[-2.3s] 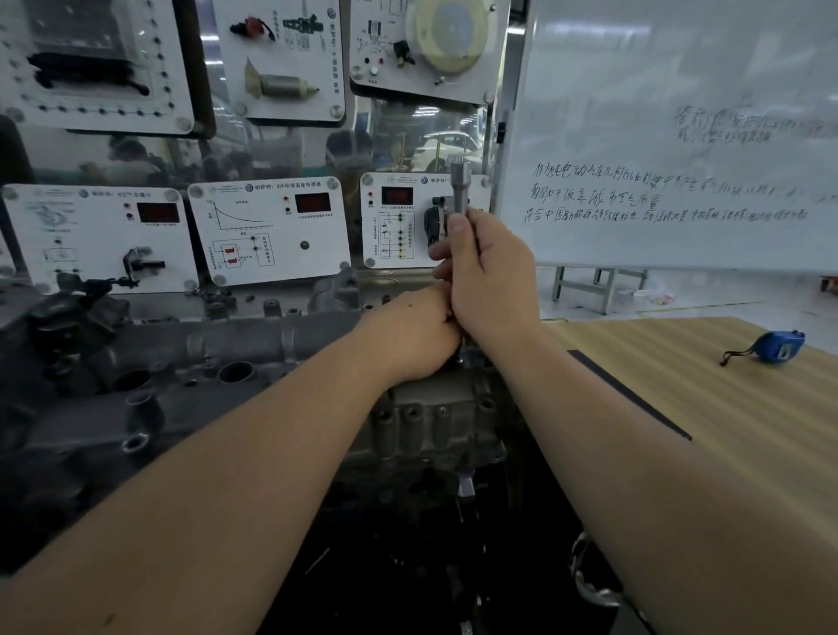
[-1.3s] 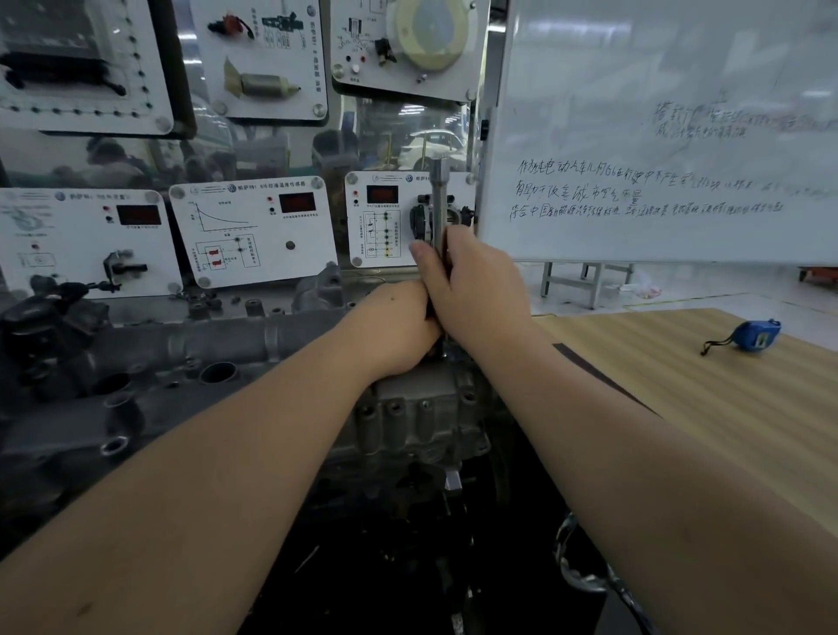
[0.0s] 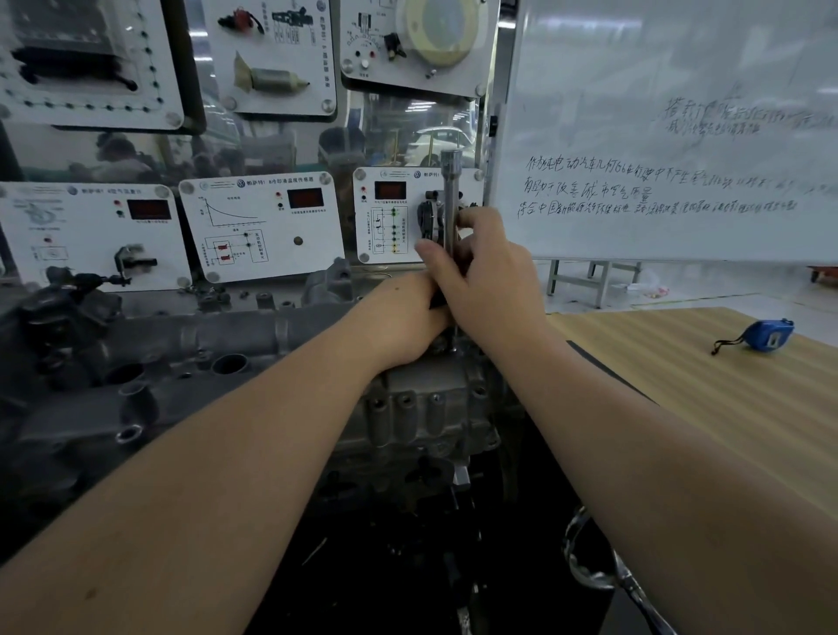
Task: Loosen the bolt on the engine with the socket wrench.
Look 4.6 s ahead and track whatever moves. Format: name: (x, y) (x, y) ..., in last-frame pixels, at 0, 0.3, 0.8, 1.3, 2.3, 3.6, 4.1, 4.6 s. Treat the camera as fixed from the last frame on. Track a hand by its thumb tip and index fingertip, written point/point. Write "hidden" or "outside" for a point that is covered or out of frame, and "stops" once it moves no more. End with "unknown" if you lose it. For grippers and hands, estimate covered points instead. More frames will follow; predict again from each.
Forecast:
chrome socket wrench extension bar: (450, 233) (460, 231) (461, 231) (460, 231) (467, 230) (458, 231) stops
left hand: (451, 304)/(459, 309) (454, 302)/(471, 306) (455, 303)/(470, 304) (451, 305)/(467, 307) (458, 304)/(475, 305) (456, 304)/(471, 305) (451, 307)/(462, 311) (448, 305)/(461, 309)
right hand: (423, 238)/(450, 220) (447, 233)/(461, 251) (445, 232)/(462, 263) (445, 233)/(463, 250) (449, 230)/(470, 256) (431, 233)/(452, 216) stops

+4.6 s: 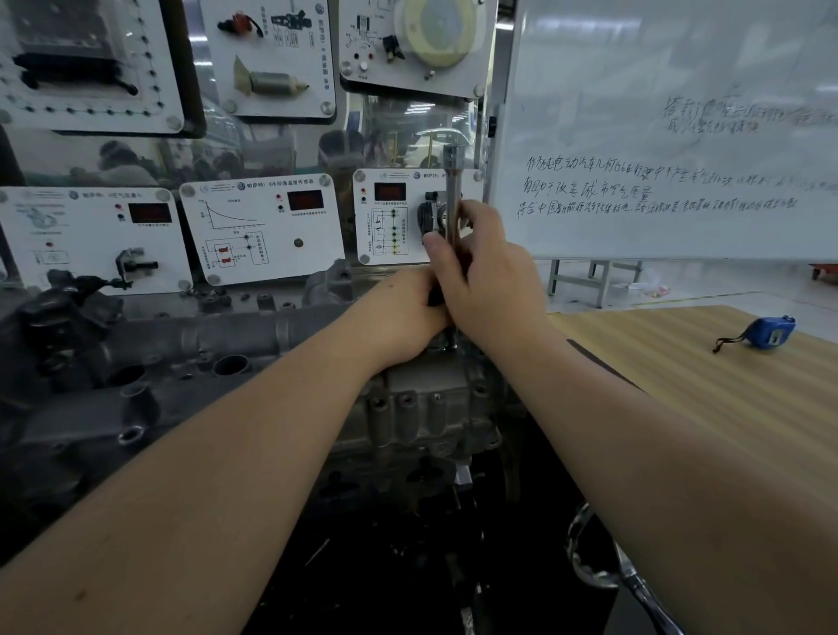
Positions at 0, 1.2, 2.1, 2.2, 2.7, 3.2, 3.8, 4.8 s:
right hand: (431, 233)/(451, 213) (435, 234)/(450, 235) (430, 230)/(454, 216) (436, 233)/(459, 244) (445, 225)/(462, 244) (441, 229)/(455, 242) (452, 229)/(467, 259) (448, 227)/(464, 257)

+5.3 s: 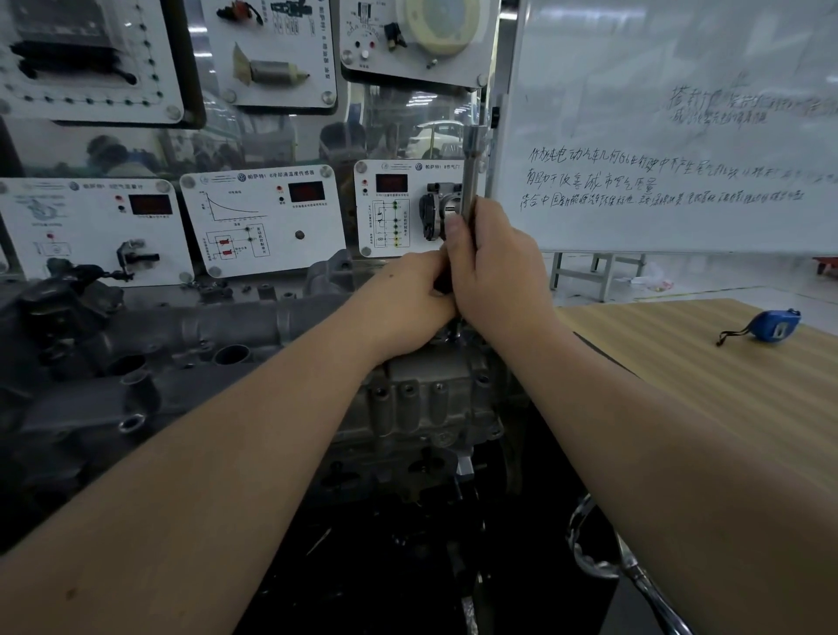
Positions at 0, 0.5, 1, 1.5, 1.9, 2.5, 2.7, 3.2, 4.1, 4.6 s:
chrome socket wrench extension bar: (467, 211) (451, 210) (464, 210) (469, 212) (455, 211) (445, 212) (461, 210) stops
left hand: (456, 290)/(473, 290) (453, 292)/(469, 291) (456, 294)/(469, 290) (459, 295)/(471, 291) (455, 292)/(466, 292) (447, 298)/(455, 302) (449, 292)/(470, 295) (450, 288)/(476, 287) (456, 290)/(467, 292) (454, 292)/(465, 293)
right hand: (451, 214)/(465, 235) (444, 217)/(452, 214) (445, 218)/(462, 238) (445, 217)/(458, 225) (431, 221)/(449, 202) (427, 226)/(445, 206) (451, 220)/(459, 230) (449, 217)/(465, 250) (444, 219)/(463, 241) (441, 220)/(459, 237)

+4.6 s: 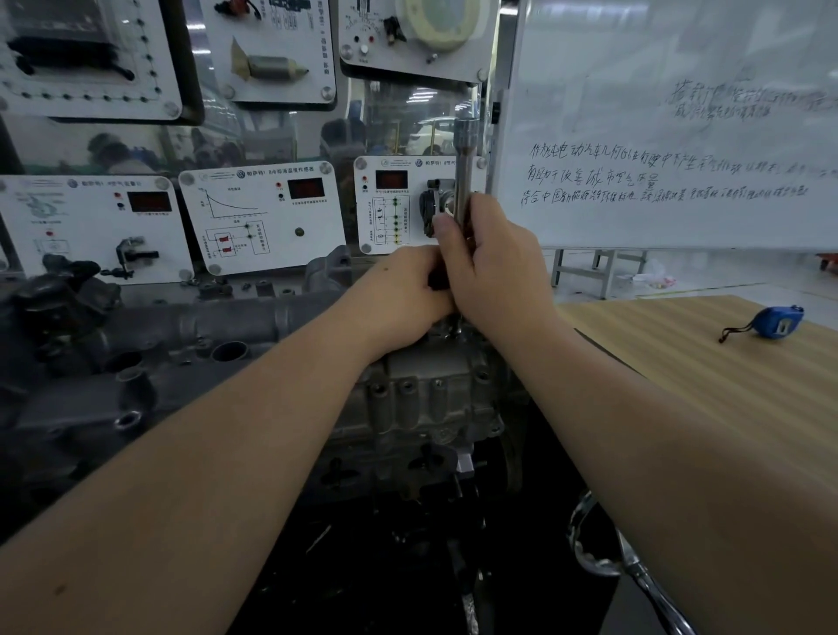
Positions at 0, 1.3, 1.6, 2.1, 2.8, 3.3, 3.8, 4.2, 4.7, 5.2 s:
left hand: (453, 288)/(465, 289) (453, 290)/(463, 296) (458, 286)/(472, 291) (459, 285)/(476, 285) (454, 286)/(472, 286) (456, 288)/(466, 285) (458, 288)/(474, 283) (454, 286)/(468, 285) (454, 290)/(465, 286) (447, 292)/(452, 300)
right hand: (440, 214)/(458, 233) (441, 210)/(453, 207) (455, 206)/(461, 231) (459, 208)/(461, 222) (442, 211)/(457, 198) (436, 213)/(453, 192) (440, 213)/(453, 205) (435, 214)/(453, 203) (435, 214)/(454, 216) (440, 218)/(454, 229)

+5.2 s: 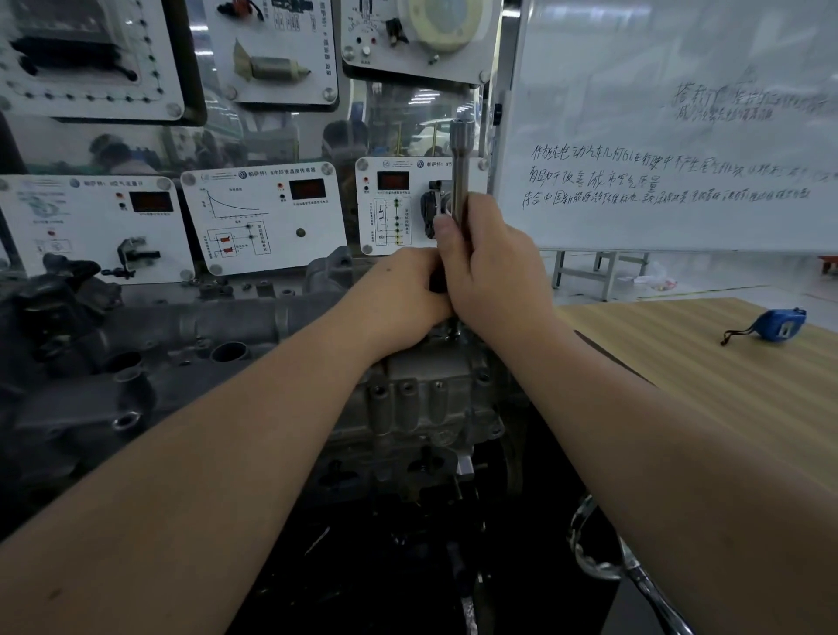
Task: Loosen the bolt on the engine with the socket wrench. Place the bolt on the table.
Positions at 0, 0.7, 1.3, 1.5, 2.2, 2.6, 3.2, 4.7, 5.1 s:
chrome socket wrench extension bar: (460, 207) (469, 204) (464, 207) (472, 205) (455, 207) (469, 202) (500, 194) hidden hidden
steel bolt: (456, 326) (458, 325) (456, 326) (459, 326) (454, 325) (458, 322) (447, 286) hidden hidden
left hand: (447, 293)/(453, 301) (454, 286)/(470, 295) (456, 294)/(463, 294) (458, 287)/(475, 294) (450, 289)/(461, 291) (449, 316)/(445, 325) (467, 321)/(456, 333) unknown
right hand: (440, 219)/(455, 230) (455, 209)/(458, 219) (441, 212)/(461, 187) (460, 206)/(462, 223) (434, 217)/(450, 206) (453, 208)/(457, 220) (481, 200)/(482, 214) unknown

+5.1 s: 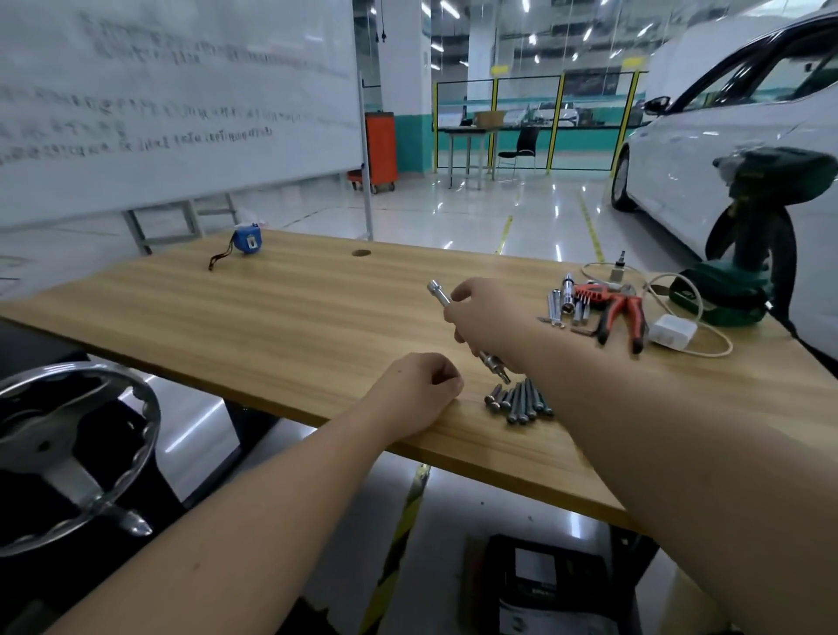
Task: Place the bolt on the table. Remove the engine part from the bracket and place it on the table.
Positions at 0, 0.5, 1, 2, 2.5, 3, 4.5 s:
chrome socket wrench extension bar: (469, 331) (409, 385) (419, 405) stops
left hand: (458, 376)/(460, 388) (396, 388)/(396, 381) (404, 396)/(400, 392) outside unknown
right hand: (453, 310)/(449, 311) (441, 355)/(435, 361) (397, 325)/(410, 347) outside outside outside outside

